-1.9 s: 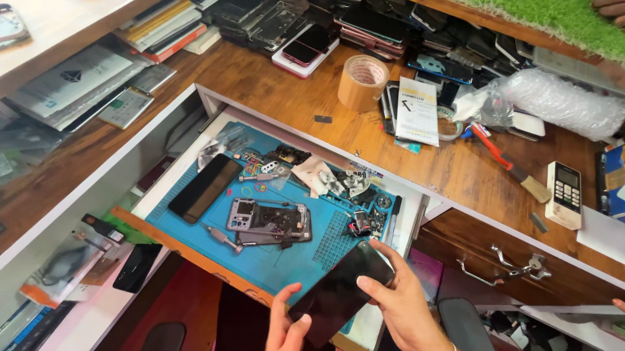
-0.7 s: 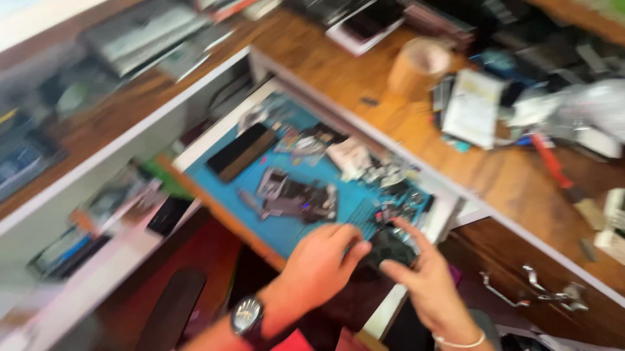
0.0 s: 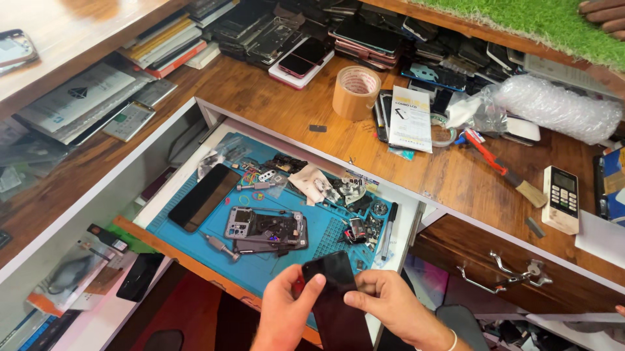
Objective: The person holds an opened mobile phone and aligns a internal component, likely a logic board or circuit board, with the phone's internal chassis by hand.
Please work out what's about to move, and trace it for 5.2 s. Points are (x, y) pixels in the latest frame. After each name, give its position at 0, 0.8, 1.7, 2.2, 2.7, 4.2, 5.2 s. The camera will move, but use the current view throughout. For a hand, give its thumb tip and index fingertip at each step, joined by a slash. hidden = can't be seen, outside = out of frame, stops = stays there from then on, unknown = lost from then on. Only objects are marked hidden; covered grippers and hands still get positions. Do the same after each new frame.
opened Oppo phone with exposed battery: (337, 304) (346, 293) (343, 281) (331, 276) (331, 246) (308, 250) (362, 269)
left hand: (322, 278)/(320, 282) (331, 291)/(333, 287) (332, 292)/(324, 281) (315, 273)/(307, 245) (297, 230)/(298, 220) (296, 247)/(286, 231) (280, 284)/(296, 262)
right hand: (347, 298)/(355, 300) (356, 281)/(364, 290) (357, 280)/(373, 293) (356, 291)/(355, 284) (368, 262)/(370, 240) (353, 271)/(350, 261) (391, 250)/(382, 241)

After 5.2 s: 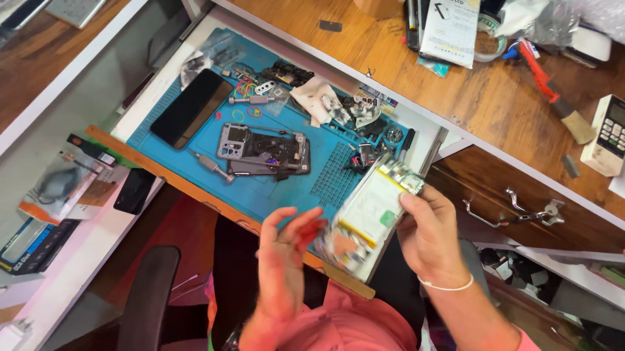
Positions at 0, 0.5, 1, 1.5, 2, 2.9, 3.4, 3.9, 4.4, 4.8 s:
opened Oppo phone with exposed battery: (370, 214) (355, 254) stops
left hand: (276, 235)/(295, 207) (331, 206)/(343, 197) (339, 214)/(340, 202) (336, 213)/(338, 206) (344, 224)/(346, 207) (342, 228)/(341, 216) (341, 228)/(340, 214) (344, 228)/(342, 216) (348, 228)/(344, 215) (357, 227)/(340, 197)
right hand: (407, 195)/(397, 183) (375, 229)/(367, 213) (377, 239)/(375, 232) (372, 243)/(372, 236) (376, 233)/(370, 216) (374, 235)/(383, 224) (370, 233)/(370, 215) (371, 232)/(369, 213) (373, 234)/(366, 215) (375, 233)/(363, 217)

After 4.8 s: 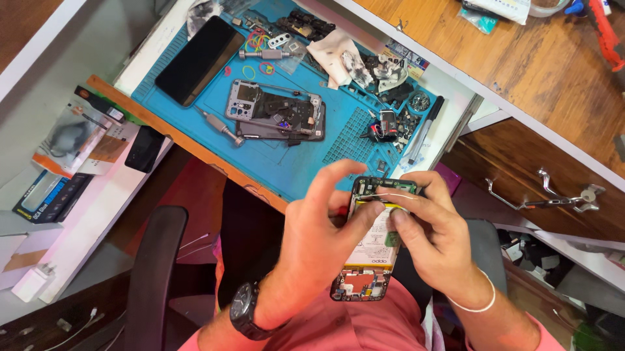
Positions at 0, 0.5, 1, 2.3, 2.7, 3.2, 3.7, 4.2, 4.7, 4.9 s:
left hand: (378, 209)/(361, 173) (373, 207)/(372, 193) (378, 217)/(364, 195) (365, 198)/(358, 192) (373, 203)/(372, 184) (371, 200)/(368, 186) (369, 200)/(367, 190) (373, 202)/(368, 193) (372, 203)/(368, 193) (375, 207)/(371, 196)
right hand: (398, 214)/(385, 195) (399, 215)/(387, 202) (399, 211)/(394, 197) (385, 210)/(394, 195) (387, 209)/(383, 189) (393, 210)/(380, 194) (395, 210)/(392, 196) (394, 209)/(388, 194) (403, 196)/(406, 183) (403, 187)/(407, 180)

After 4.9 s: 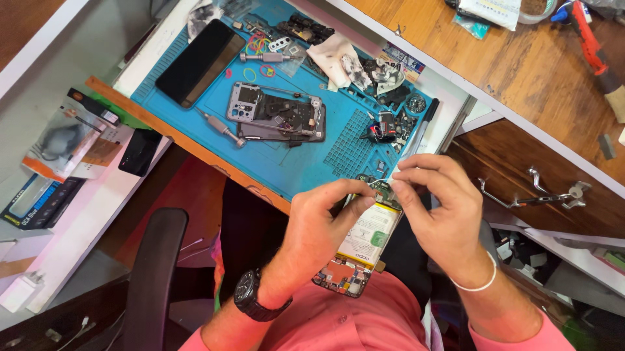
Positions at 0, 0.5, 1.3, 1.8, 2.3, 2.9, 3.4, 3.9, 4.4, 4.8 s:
left hand: (370, 200)/(366, 190) (366, 197)/(363, 187) (368, 201)/(362, 191) (368, 204)/(363, 196) (370, 205)/(365, 195) (369, 204)/(359, 191) (376, 206)/(359, 188) (374, 206)/(362, 188) (379, 214)/(370, 195) (390, 229)/(376, 197)
right hand: (397, 182)/(400, 174) (380, 206)/(386, 188) (380, 206)/(380, 190) (379, 210)/(384, 198) (386, 218)/(386, 197) (394, 220)/(401, 196) (392, 221)/(409, 200) (389, 216)/(393, 204) (396, 220)/(399, 209) (400, 223)/(405, 211)

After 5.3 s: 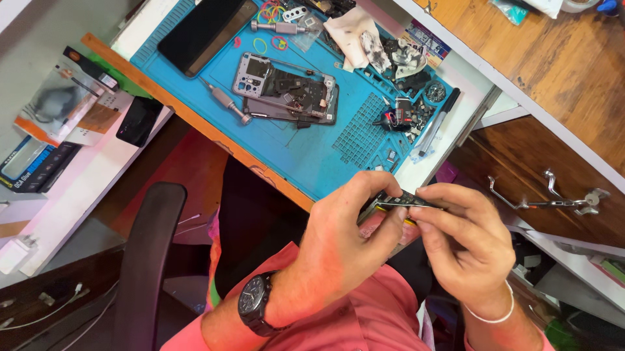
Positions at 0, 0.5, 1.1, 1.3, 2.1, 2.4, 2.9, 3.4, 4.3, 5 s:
opened Oppo phone with exposed battery: (385, 231) (383, 230) (385, 236) (385, 238) (389, 239) (391, 239) (387, 231) (389, 231) (398, 235) (397, 231)
left hand: (401, 211)/(390, 187) (401, 212)/(386, 185) (392, 210)/(380, 183) (392, 209)/(380, 184) (387, 204)/(390, 171) (391, 205)/(391, 173) (383, 210)/(393, 173) (385, 211)/(398, 177) (384, 198)/(390, 179) (382, 203)/(384, 182)
right hand: (422, 217)/(422, 207) (428, 220)/(441, 206) (419, 231)/(456, 217) (419, 231)/(456, 218) (426, 199)/(435, 186) (425, 199)/(442, 187) (400, 209)/(409, 195) (407, 205)/(414, 195) (407, 215)/(405, 204) (419, 207)/(442, 188)

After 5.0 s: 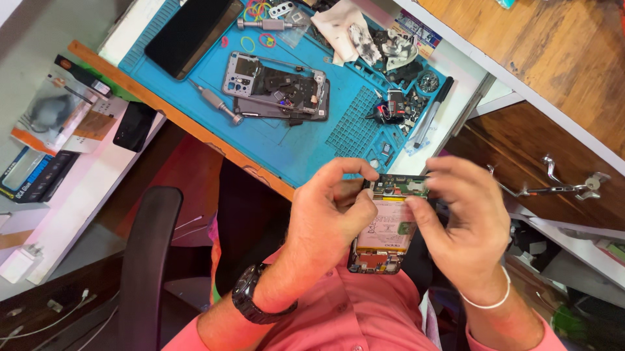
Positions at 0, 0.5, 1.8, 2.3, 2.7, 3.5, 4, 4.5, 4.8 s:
opened Oppo phone with exposed battery: (387, 224) (389, 226) (393, 233) (390, 232) (389, 239) (390, 242) (392, 245) (393, 238) (394, 233)
left hand: (371, 197)/(373, 176) (374, 199)/(377, 180) (375, 202)/(382, 180) (377, 201)/(382, 180) (375, 203)/(385, 180) (374, 213)/(386, 185) (377, 212)/(388, 186) (373, 210)/(381, 185) (373, 215)/(389, 197)
right hand: (409, 199)/(430, 180) (403, 198)/(442, 153) (414, 203)/(451, 159) (410, 206)/(452, 158) (406, 212)/(449, 161) (402, 214)/(447, 167) (403, 215)/(451, 169) (397, 215)/(455, 181) (395, 217)/(448, 188)

